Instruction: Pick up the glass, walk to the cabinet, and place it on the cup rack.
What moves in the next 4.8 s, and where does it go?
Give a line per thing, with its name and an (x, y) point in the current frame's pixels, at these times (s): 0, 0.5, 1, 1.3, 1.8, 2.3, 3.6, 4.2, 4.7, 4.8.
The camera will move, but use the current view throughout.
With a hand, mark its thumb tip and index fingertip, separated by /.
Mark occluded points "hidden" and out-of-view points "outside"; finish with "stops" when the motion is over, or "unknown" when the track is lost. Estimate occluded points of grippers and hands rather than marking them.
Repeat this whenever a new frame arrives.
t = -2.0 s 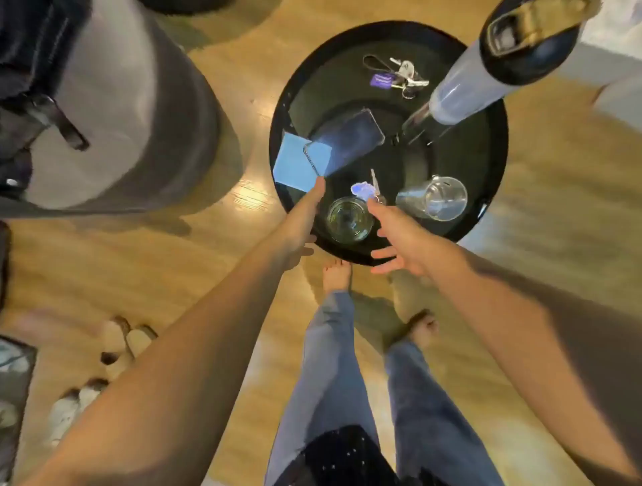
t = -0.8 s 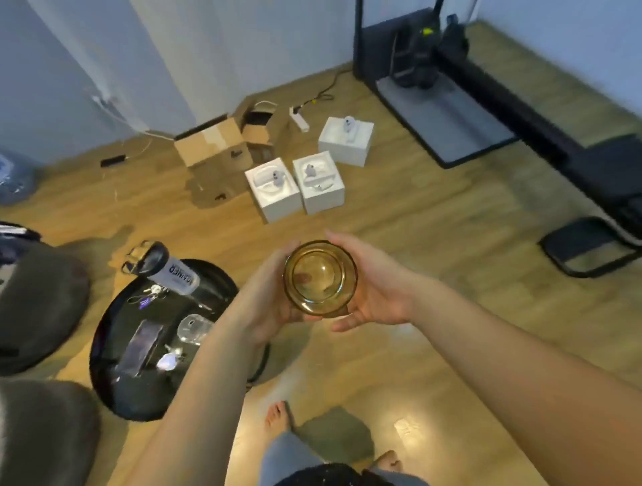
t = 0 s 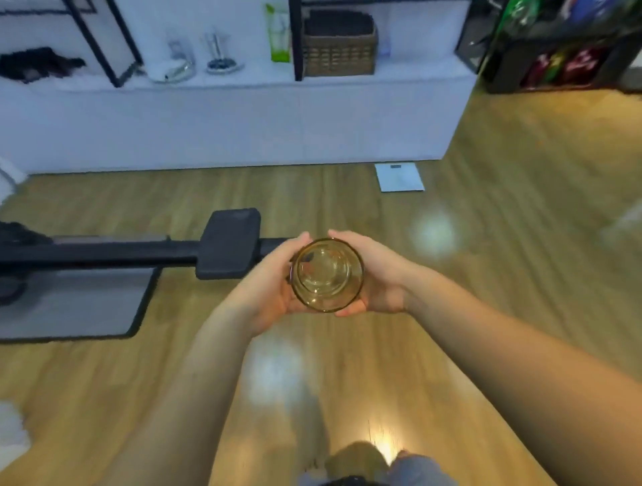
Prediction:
pale tinted glass: (326, 275) (376, 120) (358, 73) (341, 46) (269, 24) (230, 18) outside (193, 10) (198, 24) (198, 24)
left hand: (308, 237)/(327, 249) (365, 95)/(371, 114) (347, 60)/(355, 67) (330, 33)/(337, 46) (260, 19)/(269, 21) (221, 5)/(223, 19) outside (191, 11)/(194, 16) (199, 29)/(202, 32) (200, 28)/(203, 32)
right hand: (328, 231)/(312, 256) (369, 98)/(361, 117) (352, 58)/(345, 75) (332, 30)/(335, 35) (266, 21)/(254, 26) (223, 9)/(215, 19) (187, 7)/outside (199, 27)/(199, 19) (206, 40)/(207, 34) (207, 41)/(207, 35)

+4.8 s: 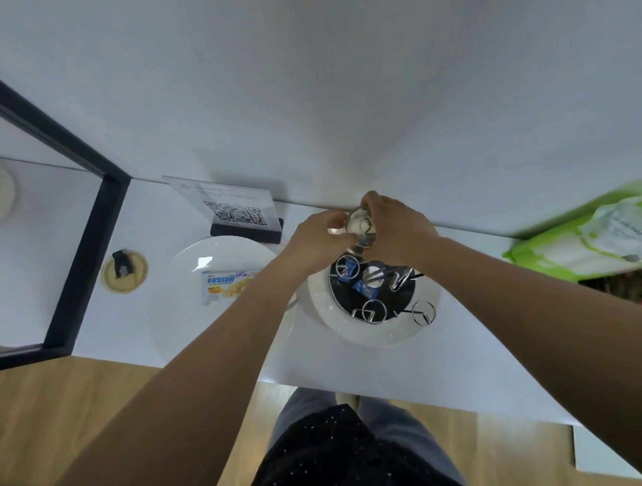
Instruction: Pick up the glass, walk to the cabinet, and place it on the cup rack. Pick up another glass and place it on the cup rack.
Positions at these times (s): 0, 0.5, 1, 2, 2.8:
pale tinted glass: (359, 228) (365, 233) (363, 237) (371, 243) (371, 243)
left hand: (361, 237)/(356, 220) (349, 267)/(365, 221) (351, 271)/(344, 226) outside unknown
right hand: (365, 252)/(365, 210) (373, 249)/(376, 211) (361, 252)/(372, 209) outside unknown

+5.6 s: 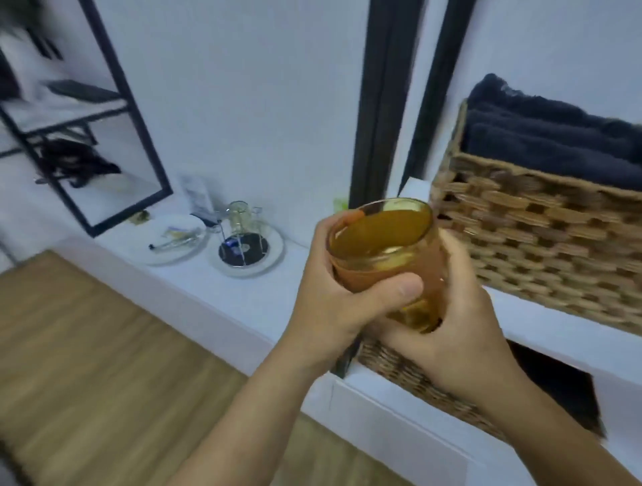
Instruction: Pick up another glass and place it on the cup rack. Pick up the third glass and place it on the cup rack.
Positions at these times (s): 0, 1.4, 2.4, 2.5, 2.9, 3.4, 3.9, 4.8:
amber glass with brown band: (389, 263) (198, 199) (200, 206) (199, 198) (192, 191) hidden hidden hidden
left hand: (428, 289)/(370, 216) (198, 213)/(201, 211) (215, 209)/(219, 215) (215, 202)/(218, 204) (270, 192)/(280, 191) outside unknown
right hand: (363, 319)/(411, 215) (191, 214)/(211, 199) (202, 218)/(218, 204) (206, 212)/(223, 197) (260, 204)/(277, 201) outside unknown

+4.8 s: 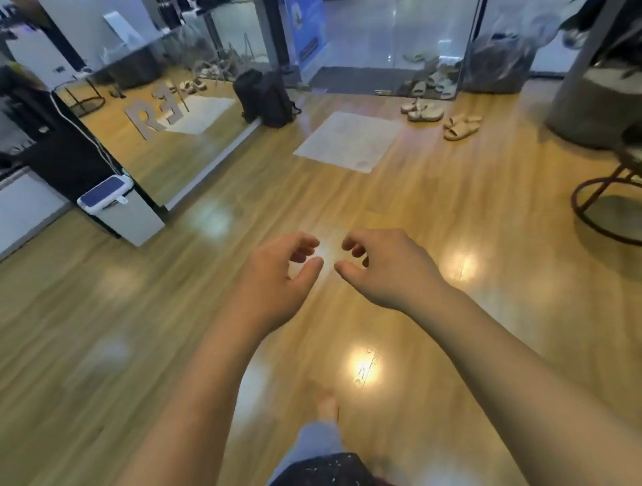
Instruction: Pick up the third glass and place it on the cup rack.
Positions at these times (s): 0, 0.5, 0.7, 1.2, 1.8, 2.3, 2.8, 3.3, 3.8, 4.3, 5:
left hand: (320, 258)/(319, 244) (475, 101)/(476, 98) (510, 77)/(513, 75) (577, 26)/(577, 27) outside outside outside outside outside outside outside
right hand: (333, 260)/(340, 246) (491, 112)/(500, 112) (520, 85)/(528, 87) (578, 28)/(581, 31) outside outside outside outside outside outside outside

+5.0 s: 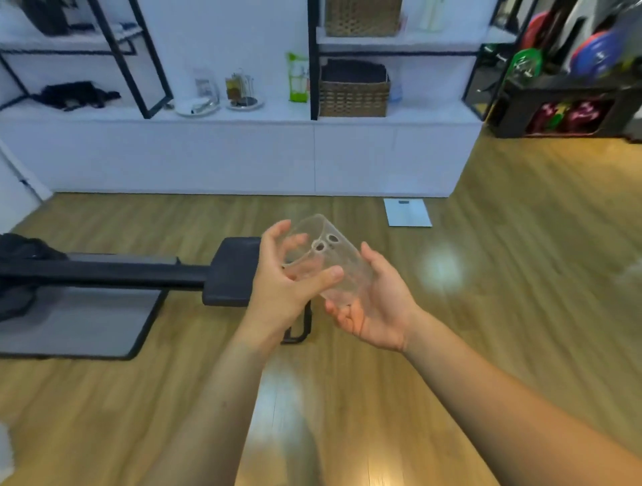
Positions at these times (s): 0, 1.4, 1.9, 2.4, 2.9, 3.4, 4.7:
clear cup with cartoon face: (327, 261) (291, 59) (255, 46) (247, 62) (248, 80) (248, 85) (246, 76)
left hand: (345, 276)/(296, 225) (303, 66)/(285, 57) (261, 53)/(239, 44) (232, 70)/(226, 69) (234, 83)/(230, 81) (231, 84)/(228, 81) (230, 77)/(225, 73)
right hand: (356, 245)/(316, 262) (286, 52)/(287, 44) (252, 45)/(249, 33) (244, 64)/(247, 56) (245, 81)/(250, 76) (245, 86)/(250, 81) (242, 74)/(245, 72)

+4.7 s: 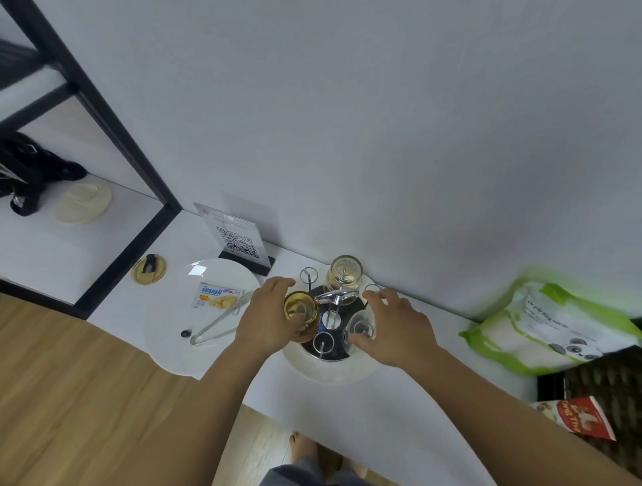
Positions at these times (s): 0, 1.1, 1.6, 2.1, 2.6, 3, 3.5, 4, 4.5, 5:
pale tinted glass: (344, 274) (344, 274) (344, 274) (365, 293) stops
amber glass with brown band: (300, 314) (296, 315) (296, 315) (303, 292) stops
clear cup with cartoon face: (360, 329) (363, 337) (361, 338) (334, 343) stops
left hand: (304, 313)/(294, 279) (331, 377)/(323, 343) (317, 377)/(323, 336) (303, 349)/(302, 324) (307, 334)/(302, 329) (309, 317)/(289, 282) (313, 321)/(293, 283) (313, 323)/(290, 284) (312, 319)/(295, 280) (310, 320)/(288, 279)
right hand: (348, 332)/(363, 292) (362, 356)/(377, 318) (367, 355)/(378, 321) (333, 364)/(345, 327) (344, 351)/(349, 321) (362, 305)/(382, 280) (355, 297)/(380, 276) (354, 303)/(375, 281) (353, 305)/(380, 279) (356, 305)/(383, 275)

